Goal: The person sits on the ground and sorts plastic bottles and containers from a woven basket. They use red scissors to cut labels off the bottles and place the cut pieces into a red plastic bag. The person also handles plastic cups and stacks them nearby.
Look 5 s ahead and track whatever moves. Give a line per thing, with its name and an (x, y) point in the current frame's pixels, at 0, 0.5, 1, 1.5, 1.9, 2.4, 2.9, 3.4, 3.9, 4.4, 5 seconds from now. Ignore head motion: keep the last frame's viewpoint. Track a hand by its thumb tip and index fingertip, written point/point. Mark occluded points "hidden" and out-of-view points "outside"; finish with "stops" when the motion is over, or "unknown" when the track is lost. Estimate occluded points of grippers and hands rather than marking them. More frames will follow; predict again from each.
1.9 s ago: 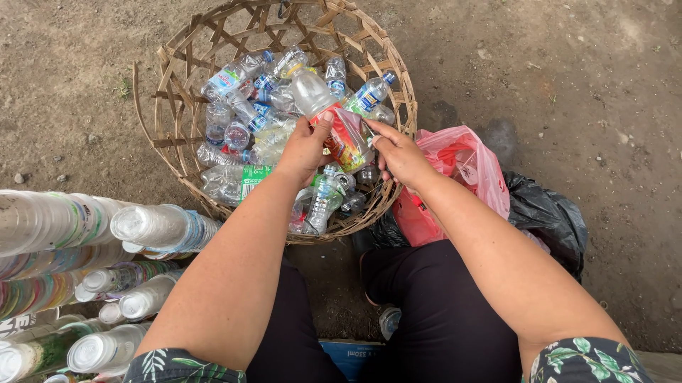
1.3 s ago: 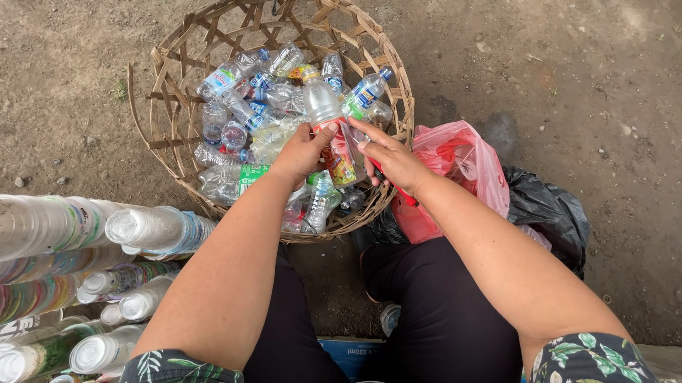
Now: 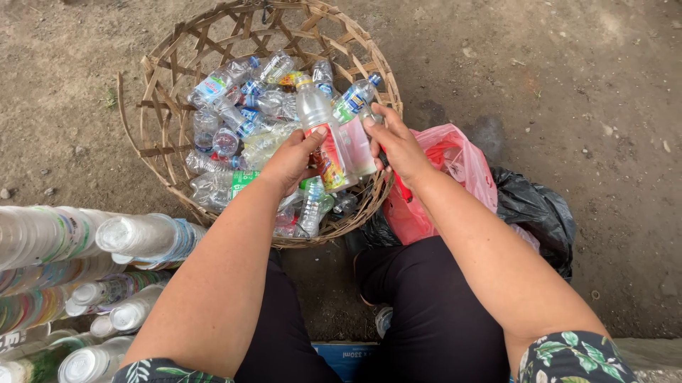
clear plastic bottle with yellow neck ring: (323, 131) (336, 134) (319, 142) (318, 134) (312, 128) (290, 133) (290, 139) (283, 139) (291, 170) hidden hidden
red and yellow bottle label: (343, 154) (348, 158) (353, 156) (367, 135) (462, 151) (528, 243) (499, 240) hidden hidden hidden hidden
red-handled cutter: (392, 168) (388, 161) (376, 154) (415, 128) (505, 167) (570, 272) (482, 254) (470, 273) (516, 218) (380, 151) (380, 143)
small clear ribbed water bottle: (311, 209) (311, 209) (311, 209) (311, 209) (311, 209) (311, 209) (311, 209) (311, 209) (311, 209) (336, 187) (346, 205)
left hand: (326, 127)/(318, 136) (328, 130)/(324, 129) (333, 136)/(310, 139) (338, 159)/(319, 139) (335, 157)/(307, 140) (305, 154)/(291, 136) (303, 160)/(290, 145) (306, 159)/(271, 142) (298, 193)/(274, 165) (335, 202)/(319, 179) (325, 196)/(312, 172)
right hand: (368, 121)/(372, 107) (353, 149)/(357, 133) (346, 152)/(343, 129) (387, 128)/(393, 112) (488, 151)/(497, 146) (555, 253)/(569, 247) (494, 237)/(497, 243) (460, 254)/(459, 250) (504, 192)/(505, 180) (355, 128)/(362, 117) (355, 124)/(361, 111)

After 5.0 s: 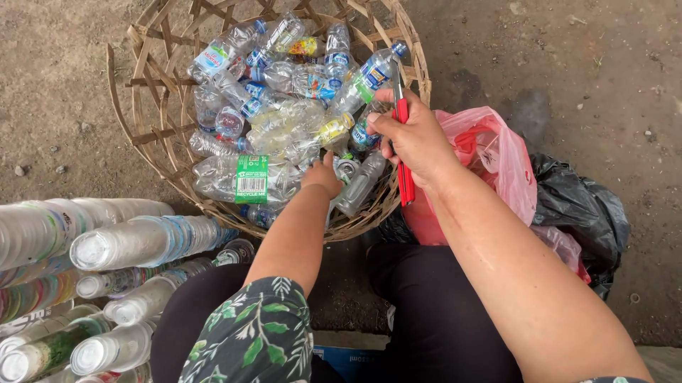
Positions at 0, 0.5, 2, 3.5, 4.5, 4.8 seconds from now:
red-handled cutter: (403, 138) (405, 138) (419, 154) (419, 157) (453, 160) (439, 175)
plastic bottle with bright green label: (338, 184) (338, 184) hidden (328, 162) (320, 161) (328, 165)
yellow bottle cap: hidden hidden hidden (366, 128) (350, 125) (368, 132)
left hand: (341, 180)/(328, 153) (354, 126)/(320, 117) (340, 193)/(335, 164) (331, 199)/(316, 152) (326, 192)/(297, 155) (321, 188)/(303, 144)
right hand: (372, 115)/(381, 97) (374, 118)/(380, 97) (389, 134)/(396, 115) (389, 128)/(399, 130) (432, 134)/(433, 139) (415, 142)/(419, 148)

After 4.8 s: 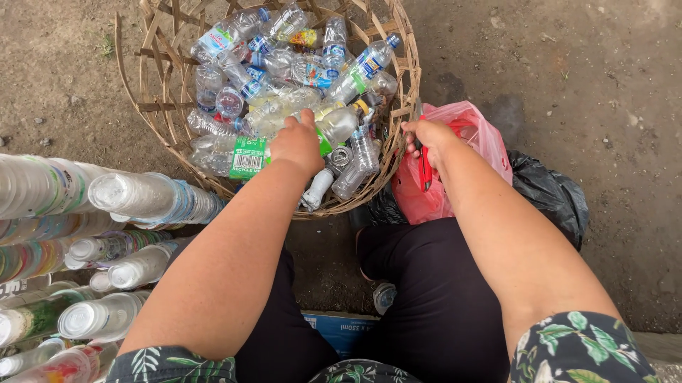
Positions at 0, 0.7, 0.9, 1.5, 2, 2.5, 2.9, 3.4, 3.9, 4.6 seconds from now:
red-handled cutter: (423, 154) (409, 140) (409, 135) (408, 133) (405, 119) (408, 116) (409, 125) (413, 148) (414, 153) (413, 155)
plastic bottle with bright green label: (323, 138) (334, 141) (336, 144) (337, 144) (339, 145) (346, 149) (352, 152) (341, 167) (341, 151) (331, 171)
yellow bottle cap: (361, 107) hidden hidden hidden hidden hidden hidden hidden hidden (375, 119)
left hand: (315, 158)/(301, 116) (315, 139)/(322, 122) (322, 149)/(326, 128) (334, 169)/(326, 130) (330, 141)/(336, 132) (340, 162)/(338, 138) (354, 178)/(337, 137) (365, 183)/(344, 150) (359, 168)/(334, 133) (361, 161)/(335, 143)
right hand: (403, 123)/(406, 129) (377, 102)/(386, 124) (377, 106)/(388, 124) (380, 105)/(389, 122) (382, 103)/(396, 123) (382, 107)/(392, 126) (382, 108)/(392, 125) (380, 108)/(391, 125) (380, 103)/(388, 123) (369, 110)/(375, 125)

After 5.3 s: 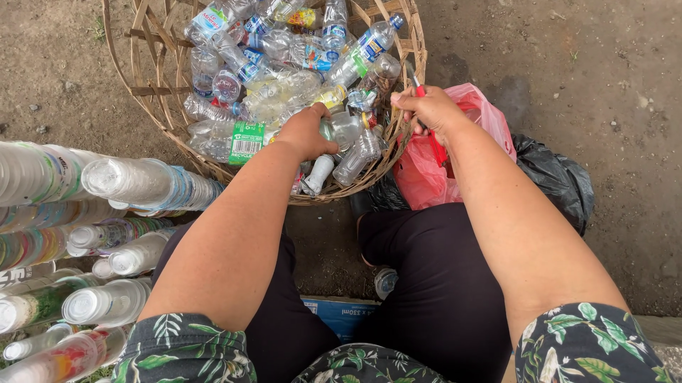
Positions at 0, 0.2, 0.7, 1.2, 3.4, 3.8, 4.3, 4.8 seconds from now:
red-handled cutter: (428, 119) (433, 113) (412, 130) (408, 128) outside (617, 377) (509, 271) (497, 237)
plastic bottle with bright green label: (325, 133) (321, 128) (322, 150) (334, 148) (323, 114) (332, 125) (337, 134) (359, 154)
yellow bottle cap: (397, 99) (400, 97) (381, 129) (384, 132) hidden hidden hidden hidden
left hand: (338, 150)/(327, 121) (332, 143)/(319, 116) (345, 132)/(315, 126) (359, 134)/(332, 132) (340, 97)/(335, 108) (348, 110)/(330, 113) (356, 121)/(328, 124) (385, 144)/(357, 129)
right hand: (394, 97)/(398, 101) (398, 90)/(403, 93) (383, 132)/(382, 122) (387, 133)/(389, 108) (632, 377)/(629, 372) (601, 342)/(601, 333) (492, 258)/(493, 257) (496, 199)/(485, 195)

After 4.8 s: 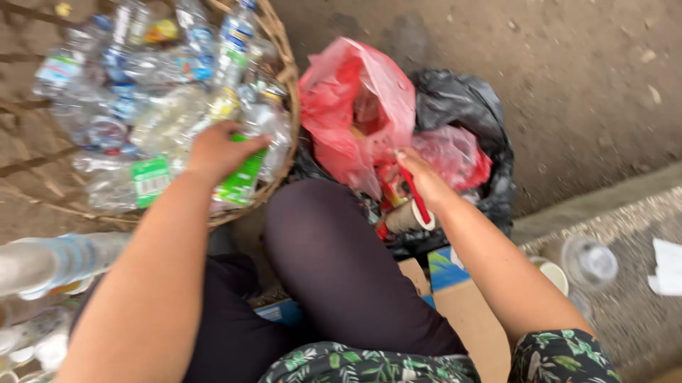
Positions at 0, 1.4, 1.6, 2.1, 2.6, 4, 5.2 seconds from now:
red-handled cutter: (412, 189) (330, 147) (335, 151) (372, 154) (344, 153) (281, 145) (273, 151)
plastic bottle with bright green label: (247, 157) (267, 152) (271, 153) (304, 141) (282, 109) (152, 84) (162, 91)
left hand: (265, 139)/(238, 132) (286, 140)/(262, 137) (290, 145)/(267, 138) (315, 153)/(301, 127) (283, 92)/(274, 94) (122, 60)/(121, 67) (129, 69)/(134, 86)
right hand: (398, 154)/(391, 152) (323, 129)/(316, 111) (326, 129)/(320, 111) (364, 123)/(362, 111) (333, 124)/(322, 113) (236, 125)/(224, 115) (224, 112)/(207, 96)

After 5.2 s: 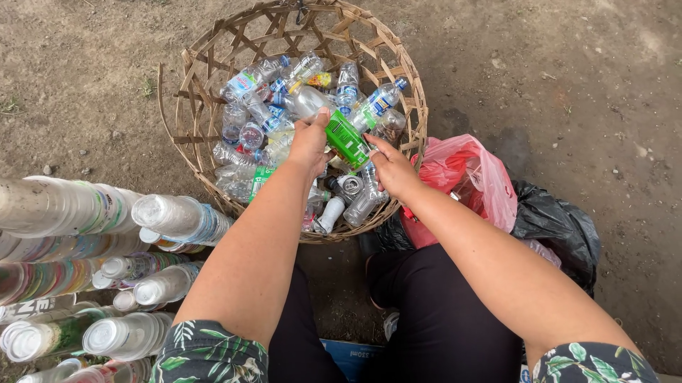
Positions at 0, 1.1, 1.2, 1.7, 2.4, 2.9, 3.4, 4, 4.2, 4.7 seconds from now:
red-handled cutter: (396, 194) (386, 181) (386, 182) (390, 188) (396, 197) (400, 197) (397, 201) (400, 198) (408, 196) (397, 190)
plastic bottle with bright green label: (332, 126) (348, 136) (349, 138) (334, 125) (334, 123) (334, 124) (335, 125) (335, 129) (337, 126) (335, 138)
left hand: (324, 106)/(314, 117) (346, 117)/(333, 115) (347, 117)/(333, 114) (329, 105)/(323, 109) (328, 101)/(314, 108) (330, 102)/(313, 107) (343, 103)/(318, 105) (363, 136)/(320, 121) (359, 139)/(326, 118) (345, 154)/(323, 123)
right hand: (375, 153)/(365, 139) (375, 148)/(364, 128) (375, 147)/(364, 127) (370, 154)/(360, 136) (374, 156)/(367, 140) (376, 154)/(367, 138) (372, 154)/(362, 136) (378, 150)/(367, 134) (390, 149)/(381, 134) (377, 155)/(371, 137)

